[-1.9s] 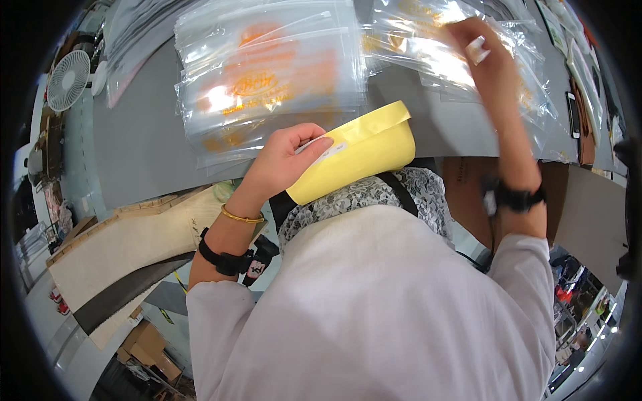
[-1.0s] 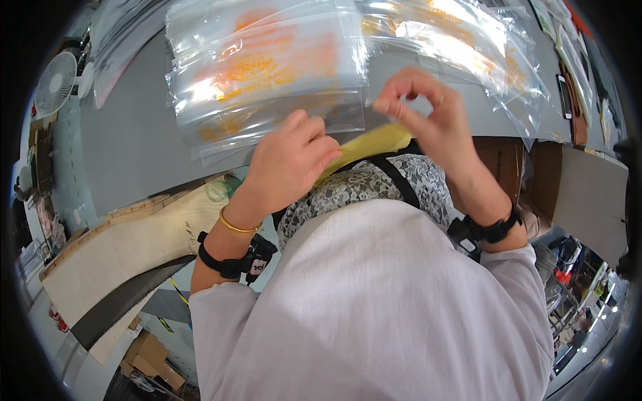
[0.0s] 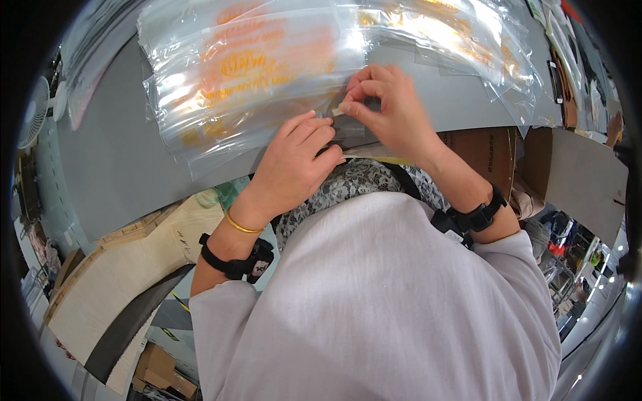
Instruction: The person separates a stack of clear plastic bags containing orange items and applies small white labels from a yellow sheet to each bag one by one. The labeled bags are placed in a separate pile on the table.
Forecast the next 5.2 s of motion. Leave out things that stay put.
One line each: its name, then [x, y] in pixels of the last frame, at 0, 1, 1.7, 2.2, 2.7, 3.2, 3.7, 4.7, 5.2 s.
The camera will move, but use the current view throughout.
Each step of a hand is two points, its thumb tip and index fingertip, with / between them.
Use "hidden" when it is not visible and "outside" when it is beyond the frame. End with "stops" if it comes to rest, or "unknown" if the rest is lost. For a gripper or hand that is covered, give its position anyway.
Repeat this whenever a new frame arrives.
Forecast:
yellow label backing sheet: [371, 154] [378, 151] [353, 144] [343, 163] [341, 171] [352, 161] [377, 143] [379, 145] [351, 137]
clear bag with orange print: [256, 80] [254, 90] [417, 21] [455, 30] [455, 30] [455, 30] [455, 30] [455, 30] hidden
clear bag with orange print: hidden hidden [249, 77] [249, 77] [249, 77] [249, 77] [249, 77] [257, 63] [427, 19]
small white label: hidden hidden hidden hidden hidden [345, 151] [334, 91] hidden hidden
left hand: [336, 163]/[332, 154] [337, 170]/[337, 159] [322, 151]/[317, 148] [341, 150]/[342, 137] [342, 159]/[353, 145] [348, 159]/[349, 151] [337, 152]/[340, 143] [333, 160]/[330, 155] [323, 132]/[323, 132]
right hand: [346, 107]/[354, 106] [345, 78]/[369, 65] outside [357, 139]/[351, 120] [352, 149]/[341, 136] [358, 142]/[357, 137] [342, 84]/[345, 82] [354, 30]/[358, 26] outside

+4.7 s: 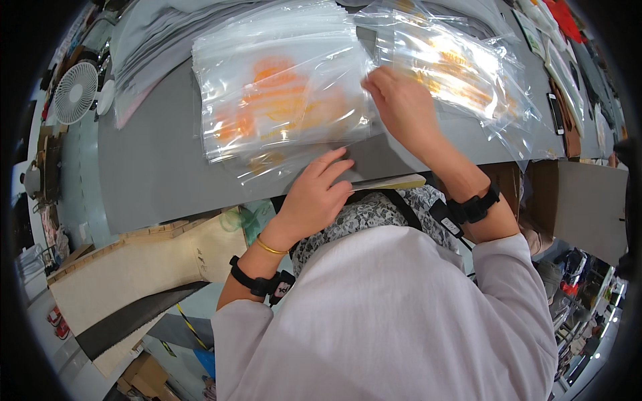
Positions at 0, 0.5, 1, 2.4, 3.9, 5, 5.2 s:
yellow label backing sheet: [386, 182] [363, 174] [358, 184] [363, 176] [364, 172] [357, 178] [359, 178]
clear bag with orange print: [289, 105] [432, 68] [446, 80] [446, 80] hidden hidden hidden
clear bag with orange print: hidden [280, 103] [280, 103] [280, 103] [404, 60] [451, 75] [451, 75]
small white label: hidden [341, 169] [353, 163] [345, 127] hidden hidden hidden
left hand: [347, 194]/[345, 189] [339, 168]/[339, 169] [353, 160]/[360, 156] [332, 164]/[331, 159] [326, 172]/[321, 171] [347, 156]/[344, 137] [347, 154]/[344, 138]
right hand: [367, 83]/[372, 78] [467, 41]/[474, 28] [363, 161]/[369, 154] [350, 125]/[356, 126] [451, 31]/[443, 29] [363, 155]/[372, 150] [363, 158]/[371, 156]

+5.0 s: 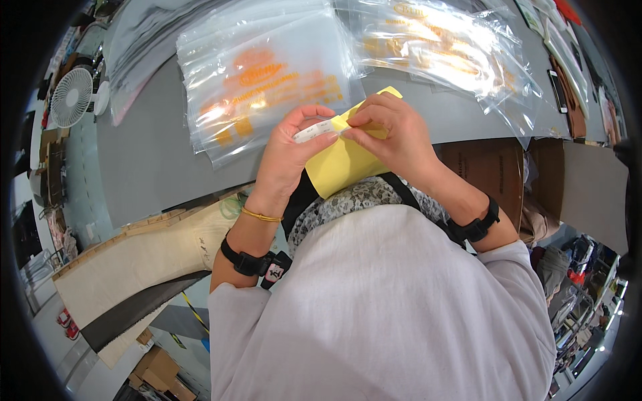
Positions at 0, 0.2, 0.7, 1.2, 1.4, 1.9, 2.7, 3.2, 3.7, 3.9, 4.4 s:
yellow label backing sheet: [346, 155] [349, 155] [373, 155] [369, 158] [372, 152] [375, 157] [366, 140] [358, 151] [352, 156] [354, 158] [377, 170]
clear bag with orange print: [269, 92] [269, 92] [269, 92] [269, 92] [269, 92] [270, 89] [438, 37] [451, 49] stops
small white label: [340, 132] [341, 134] [346, 96] [344, 103] [347, 105] [351, 112] hidden hidden hidden hidden hidden
small white label: hidden hidden hidden hidden hidden hidden hidden [337, 112] [334, 117] [338, 124] [340, 94]
left hand: [335, 133]/[332, 115] [335, 131]/[332, 116] [334, 149]/[332, 143] [336, 146]/[336, 140] [335, 144]/[335, 139] [337, 148]/[336, 145] [329, 133]/[327, 131] [326, 123]/[338, 121] [325, 130]/[336, 122] [330, 135]/[342, 126] [327, 155]/[331, 147]
right hand: [352, 131]/[360, 125] [352, 135]/[360, 132] [351, 91]/[354, 93] [354, 103]/[360, 100] [376, 84]/[379, 62] [360, 56]/[383, 51] [434, 41]/[434, 19] [352, 119]/[346, 103] [343, 122]/[342, 113] [348, 127]/[348, 119] [351, 87]/[351, 90]

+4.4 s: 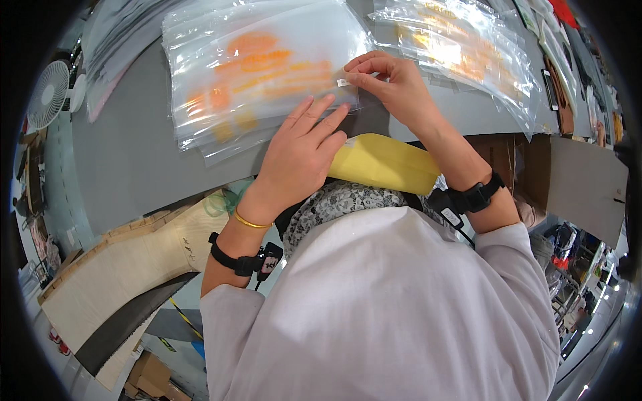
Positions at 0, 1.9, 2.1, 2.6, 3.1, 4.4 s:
yellow label backing sheet: [383, 163] [365, 144] [366, 147] [353, 147] [376, 158] [373, 133]
clear bag with orange print: hidden [263, 72] [263, 72] [263, 72] [263, 72] [417, 44]
small white label: hidden [359, 113] [356, 119] [339, 122] [336, 96] hidden
left hand: [330, 147]/[335, 139] [339, 113]/[354, 106] [339, 119]/[354, 112] [321, 129]/[321, 131] [330, 145]/[330, 138] [319, 123]/[327, 119]
right hand: [356, 76]/[355, 79] [366, 116]/[376, 110] [366, 121]/[374, 118] [358, 114]/[363, 110] [344, 93]/[350, 96] [454, 6]/[458, 7]

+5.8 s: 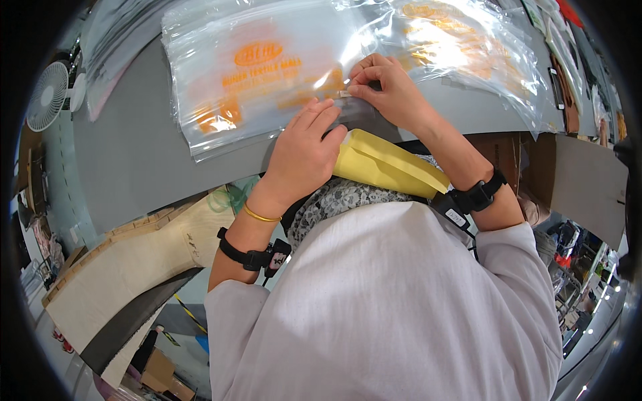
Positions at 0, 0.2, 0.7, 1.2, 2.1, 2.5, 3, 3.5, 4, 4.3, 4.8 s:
yellow label backing sheet: [386, 164] [387, 165] [393, 161] [401, 163] [384, 139] [388, 152] [399, 157] [403, 157] [392, 162] [379, 141] [379, 142]
clear bag with orange print: [263, 78] [263, 78] [263, 78] [288, 71] [475, 47] [475, 47] [475, 47] [475, 47] [475, 47] hidden hidden
clear bag with orange print: hidden hidden hidden hidden [283, 75] [283, 75] [283, 75] [283, 75] [279, 77] [416, 30] [456, 49]
small white label: [345, 93] [345, 98] [347, 98] [369, 91] hidden hidden hidden hidden hidden hidden hidden
small white label: hidden hidden hidden hidden [366, 98] [372, 120] [366, 87] [363, 93] hidden hidden hidden
small white label: hidden hidden hidden hidden hidden hidden hidden hidden hidden [349, 133] [365, 114]
left hand: [335, 141]/[340, 131] [335, 143]/[339, 133] [343, 141]/[345, 132] [351, 140]/[353, 133] [354, 107]/[366, 106] [362, 126]/[372, 127] [361, 131]/[361, 124] [355, 137]/[355, 128] [346, 148]/[345, 141] [336, 130]/[343, 136] [352, 107]/[366, 111]
right hand: [351, 88]/[356, 88] [352, 93]/[357, 92] [427, 55]/[437, 39] [361, 33]/[369, 30] [381, 108]/[382, 93] [384, 119]/[383, 117] [375, 83]/[376, 82] [412, 56]/[421, 41] [363, 37]/[372, 32] [457, 7]/[460, 10] [377, 113]/[388, 106]

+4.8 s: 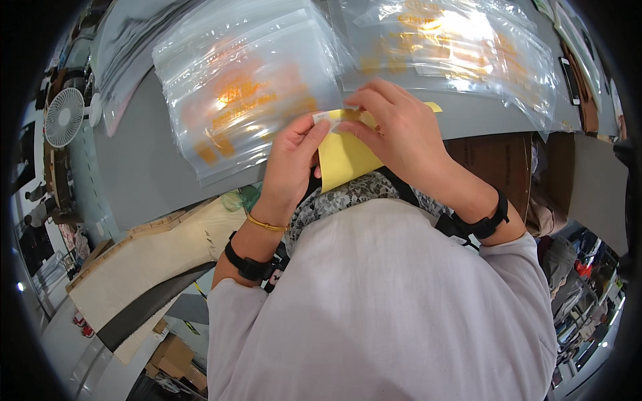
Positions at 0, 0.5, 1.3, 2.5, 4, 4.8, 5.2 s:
yellow label backing sheet: [351, 152] [341, 162] [365, 163] [360, 158] [359, 182] [357, 164] [348, 156]
clear bag with orange print: [253, 102] [253, 102] [253, 102] [384, 46] [441, 43] [441, 43] hidden
clear bag with orange print: hidden hidden hidden [251, 107] [251, 107] [257, 104] [409, 51]
small white label: [336, 125] [329, 135] [332, 110] hidden hidden hidden hidden
left hand: [323, 120]/[339, 122] [317, 133]/[331, 139] [328, 163]/[326, 156] [320, 159]/[315, 159] [325, 173]/[324, 166] [323, 177]/[321, 171] [307, 144]/[315, 149]
right hand: [348, 124]/[359, 116] [339, 136]/[346, 133] [337, 106]/[343, 108] [424, 10]/[431, 7] [340, 120]/[345, 116] [335, 83]/[344, 80] outside

